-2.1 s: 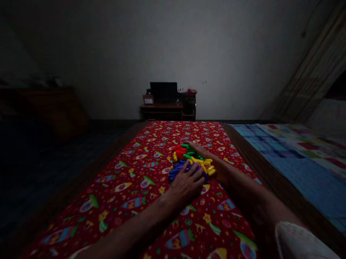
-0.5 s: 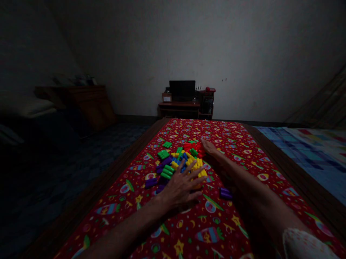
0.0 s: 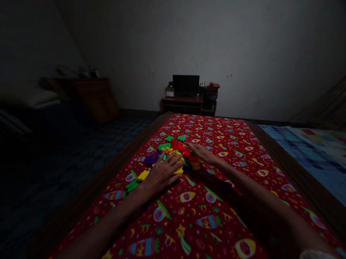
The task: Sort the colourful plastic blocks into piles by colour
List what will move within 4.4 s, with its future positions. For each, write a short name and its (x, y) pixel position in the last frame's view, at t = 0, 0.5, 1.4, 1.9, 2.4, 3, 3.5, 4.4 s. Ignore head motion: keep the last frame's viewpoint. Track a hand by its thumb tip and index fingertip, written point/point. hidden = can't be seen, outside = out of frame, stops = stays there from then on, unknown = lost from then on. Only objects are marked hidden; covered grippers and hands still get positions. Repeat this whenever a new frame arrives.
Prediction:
heap of colourful plastic blocks: (169, 158) (174, 161) (168, 164) (172, 165) (172, 166) (172, 162) (172, 158) (170, 162)
left hand: (181, 175)/(185, 164) (162, 179)/(156, 160) (158, 151)/(163, 145) (160, 143)/(163, 139) (180, 137)/(180, 136) (192, 197)/(199, 186) (184, 179)/(189, 173) (150, 181)/(143, 161)
right hand: (189, 145)/(182, 145) (197, 166)/(197, 153) (173, 165)/(173, 155) (203, 159)/(198, 157) (206, 163)/(200, 161) (210, 161)/(208, 153) (223, 161)/(223, 154) (258, 177)/(253, 171)

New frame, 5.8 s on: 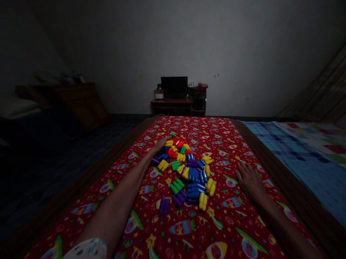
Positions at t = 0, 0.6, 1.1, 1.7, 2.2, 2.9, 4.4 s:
heap of colourful plastic blocks: hidden (195, 174) (195, 176) (198, 174) (197, 170) (195, 162) (190, 167)
right hand: (238, 174)/(235, 166) (237, 172)/(236, 164) (237, 173)/(235, 165) (238, 172)/(236, 164) (238, 172)/(236, 164) (237, 171)/(234, 164) (244, 148)/(247, 147)

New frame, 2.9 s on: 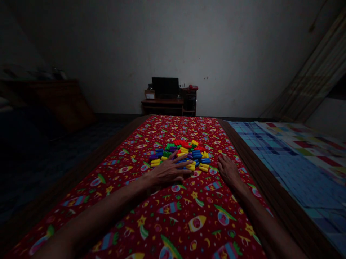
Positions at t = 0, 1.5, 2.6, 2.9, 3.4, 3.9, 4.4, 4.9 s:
red plastic block: hidden (196, 150) (196, 150) (196, 150) (196, 150) (207, 140) (215, 141) (215, 141)
left hand: (183, 180)/(192, 174) (151, 152)/(155, 149) (152, 152)/(156, 152) stops
right hand: (219, 162)/(217, 158) (226, 143)/(229, 143) (222, 141)/(222, 140) (208, 141)/(206, 138) (196, 148)/(195, 142) (208, 143)/(207, 141) (197, 139)/(194, 137) (181, 144)/(179, 143)

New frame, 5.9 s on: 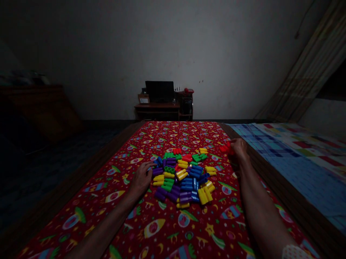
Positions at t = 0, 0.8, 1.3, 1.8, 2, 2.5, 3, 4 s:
red plastic block: (187, 158) (187, 158) (187, 158) (187, 158) (186, 156) (222, 147) hidden hidden
right hand: (232, 144)/(230, 142) (191, 156)/(189, 156) (223, 145)/(223, 146) (186, 155)/(184, 156) (188, 155)/(187, 158) (219, 146)/(220, 148) (194, 143)/(192, 140) (182, 154)/(179, 154)

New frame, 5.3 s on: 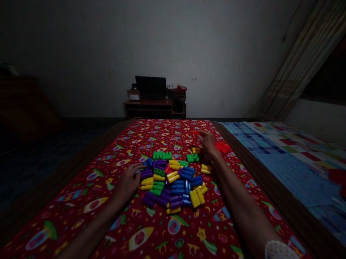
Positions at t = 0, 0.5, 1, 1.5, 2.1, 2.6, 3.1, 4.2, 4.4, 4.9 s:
heap of colourful plastic blocks: (172, 180) (172, 180) (172, 180) (172, 180) (172, 180) (172, 180) (172, 180) (172, 180) (172, 180) (171, 188)
red plastic block: (198, 134) (215, 145) hidden hidden hidden hidden hidden hidden hidden hidden
red plastic block: (169, 170) (169, 170) (169, 169) (171, 168) (222, 145) hidden hidden hidden hidden hidden
left hand: (140, 171)/(146, 169) (140, 172)/(146, 169) (140, 171)/(147, 168) (140, 171)/(148, 168) (140, 171)/(147, 168) (140, 171)/(147, 168) (140, 172)/(148, 168) (140, 172)/(147, 169) (140, 171)/(147, 168) (137, 169)/(141, 161)
right hand: (198, 136)/(197, 134) (220, 141)/(217, 138) (172, 170)/(165, 172) (173, 169)/(171, 166) (226, 146)/(225, 144) (215, 142)/(214, 143) (170, 172)/(170, 173) (225, 140)/(223, 140) (214, 139)/(211, 140) (176, 157)/(170, 156)

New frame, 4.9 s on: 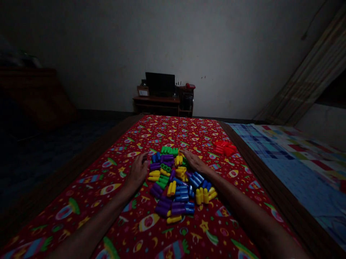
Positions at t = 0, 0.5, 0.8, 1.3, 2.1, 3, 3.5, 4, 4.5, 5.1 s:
heap of colourful plastic blocks: (178, 181) (172, 190) stops
yellow plastic block: hidden (172, 156) (178, 154) (198, 146) hidden (203, 144) stops
yellow plastic block: hidden (162, 174) (162, 174) (162, 174) (162, 174) (159, 176) (185, 147) (191, 148) (198, 149) hidden
yellow plastic block: (154, 176) (154, 176) (154, 176) (154, 176) (154, 176) (154, 176) (154, 176) (154, 176) (145, 181) (176, 146)
right hand: (183, 153)/(177, 151) (178, 157)/(174, 153) (182, 153)/(180, 148) (194, 146)/(191, 144) (195, 149)/(192, 148) (162, 182)/(168, 180) (182, 150)/(185, 153) (191, 147)/(189, 146) (148, 195)/(146, 193) (180, 152)/(172, 145)

